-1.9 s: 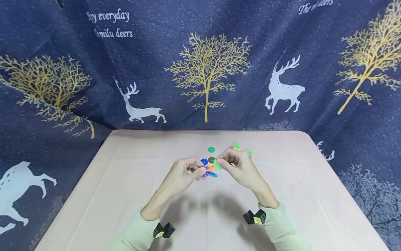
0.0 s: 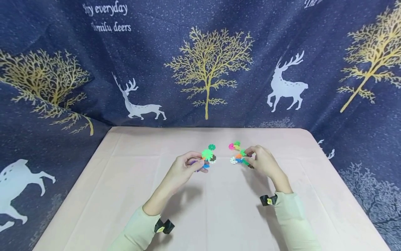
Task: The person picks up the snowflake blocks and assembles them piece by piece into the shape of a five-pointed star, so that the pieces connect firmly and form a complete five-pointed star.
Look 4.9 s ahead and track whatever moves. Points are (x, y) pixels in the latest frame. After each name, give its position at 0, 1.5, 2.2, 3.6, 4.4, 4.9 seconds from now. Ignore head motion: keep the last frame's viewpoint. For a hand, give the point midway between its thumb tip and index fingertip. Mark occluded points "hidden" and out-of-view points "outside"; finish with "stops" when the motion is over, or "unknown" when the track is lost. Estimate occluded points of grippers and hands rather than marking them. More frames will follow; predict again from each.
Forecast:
purple, blue and orange snowflake block assembly: (202, 164) (203, 166) (199, 165) (198, 166) (200, 166) (205, 172)
light green snowflake block: (207, 154) (208, 155) (210, 158) (212, 162) (212, 162) (214, 166)
green, yellow and brown snowflake block cluster: (245, 158) (240, 153) (229, 151) (218, 151) (218, 153) (217, 155)
left hand: (204, 161) (205, 161) (207, 163) (209, 163) (210, 162) (213, 162)
right hand: (245, 156) (238, 153) (226, 153) (218, 151) stops

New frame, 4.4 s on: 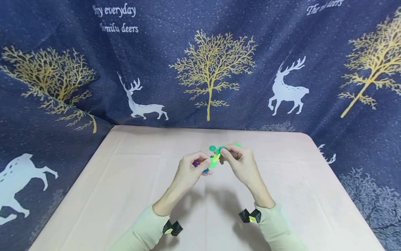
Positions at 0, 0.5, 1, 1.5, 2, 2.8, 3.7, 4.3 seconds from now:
purple, blue and orange snowflake block assembly: (201, 166) (206, 172) (209, 186) (209, 188) (201, 184) (198, 184) (200, 181) (202, 177)
light green snowflake block: (213, 162) (215, 166) (216, 175) (215, 176) (206, 171) (202, 171) (203, 169) (205, 166)
green, yellow and brown snowflake block cluster: (219, 153) (218, 155) (216, 161) (213, 162) (202, 157) (196, 157) (198, 156) (198, 154)
left hand: (211, 162) (213, 162) (217, 166) (217, 165) (206, 160) (201, 160) (203, 159) (203, 156)
right hand: (219, 152) (218, 150) (214, 155) (213, 155) (216, 153) (211, 160) (218, 154) (220, 152)

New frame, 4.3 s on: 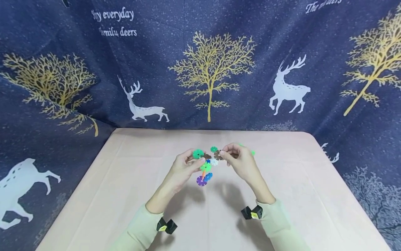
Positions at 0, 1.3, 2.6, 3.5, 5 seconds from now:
purple, blue and orange snowflake block assembly: (204, 179) (210, 180) (215, 183) stops
light green snowflake block: (206, 167) (211, 166) (214, 169) (214, 172) (210, 174)
green, yellow and brown snowflake block cluster: (199, 155) (202, 155) (203, 159) (200, 165) (198, 165)
brown snowflake block: (218, 155) (215, 155) (216, 157) (214, 159) (211, 162)
left hand: (204, 158) (205, 154) (212, 156) (212, 161) (209, 161)
right hand: (221, 153) (220, 154) (220, 155) (240, 151) (235, 161)

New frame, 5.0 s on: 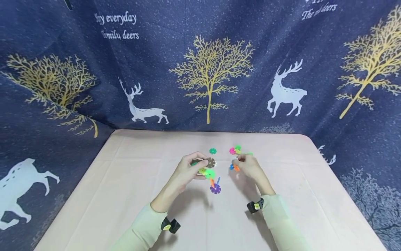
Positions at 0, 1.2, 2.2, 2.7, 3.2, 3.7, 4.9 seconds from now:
purple, blue and orange snowflake block assembly: (215, 185) (215, 188) (209, 188) (212, 187) (213, 188) (213, 190) (211, 196)
light green snowflake block: (210, 174) (210, 176) (207, 177) (208, 175) (208, 177) (210, 177) (206, 184)
green, yellow and brown snowflake block cluster: (198, 166) (200, 169) (197, 167) (197, 167) (198, 167) (200, 166) (199, 181)
brown snowflake block: (211, 162) (211, 165) (211, 167) (211, 166) (212, 167) (215, 166) (204, 175)
white, blue and orange snowflake block cluster: (234, 166) (225, 154) (219, 157) (219, 156) (220, 158) (222, 156) (207, 157)
right hand: (234, 162) (224, 152) (217, 154) (218, 153) (219, 155) (220, 153) (213, 150)

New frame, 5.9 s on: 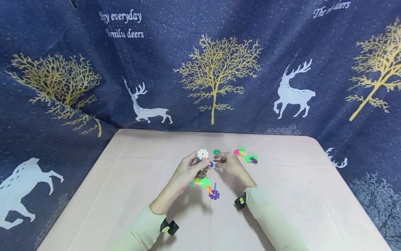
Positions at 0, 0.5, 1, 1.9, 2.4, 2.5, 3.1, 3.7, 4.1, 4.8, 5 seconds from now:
purple, blue and orange snowflake block assembly: (213, 192) (214, 191) (215, 190) (219, 190) (219, 189) stops
light green snowflake block: (206, 183) (206, 183) (207, 181) (210, 180) (211, 180) (211, 179) (212, 178) (215, 179) (217, 179) (214, 182) (213, 182)
green, yellow and brown snowflake block cluster: (197, 181) (195, 182) (195, 182) (199, 180) (200, 180) (200, 180) (200, 180) (203, 181) (205, 181) (202, 184) (200, 184)
white snowflake block: (217, 165) (218, 164) (218, 164) (224, 156) (222, 161) (222, 162) (221, 162) (222, 162) (223, 161) (220, 162) (218, 163)
left hand: (208, 161) (206, 160) (205, 159) (208, 157) (208, 151) (208, 151) (207, 151) (210, 153) (211, 153) (215, 161) (212, 160)
right hand: (214, 163) (218, 167) (219, 165) (222, 159) (220, 165) (220, 166) (219, 164) (220, 167) (221, 166) (218, 166) (222, 162)

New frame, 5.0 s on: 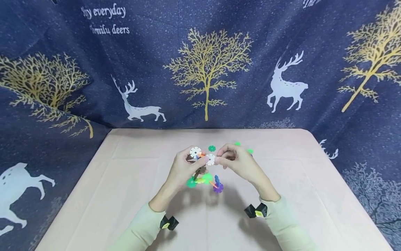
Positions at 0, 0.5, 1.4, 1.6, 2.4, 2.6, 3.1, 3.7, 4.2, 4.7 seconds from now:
purple, blue and orange snowflake block assembly: (217, 185) (217, 181) (215, 185) (214, 186) (216, 187) (216, 187) (217, 186) (220, 184) (220, 183) (223, 179)
green and purple snowflake block cluster: (250, 151) (250, 151) (250, 151) (244, 154) (248, 158) (246, 159) (243, 153) (238, 152) (236, 157) (235, 155)
right hand: (216, 159) (233, 144) (245, 143) (244, 145) (246, 152) (246, 152) (239, 147) (232, 149) (229, 154) (228, 155)

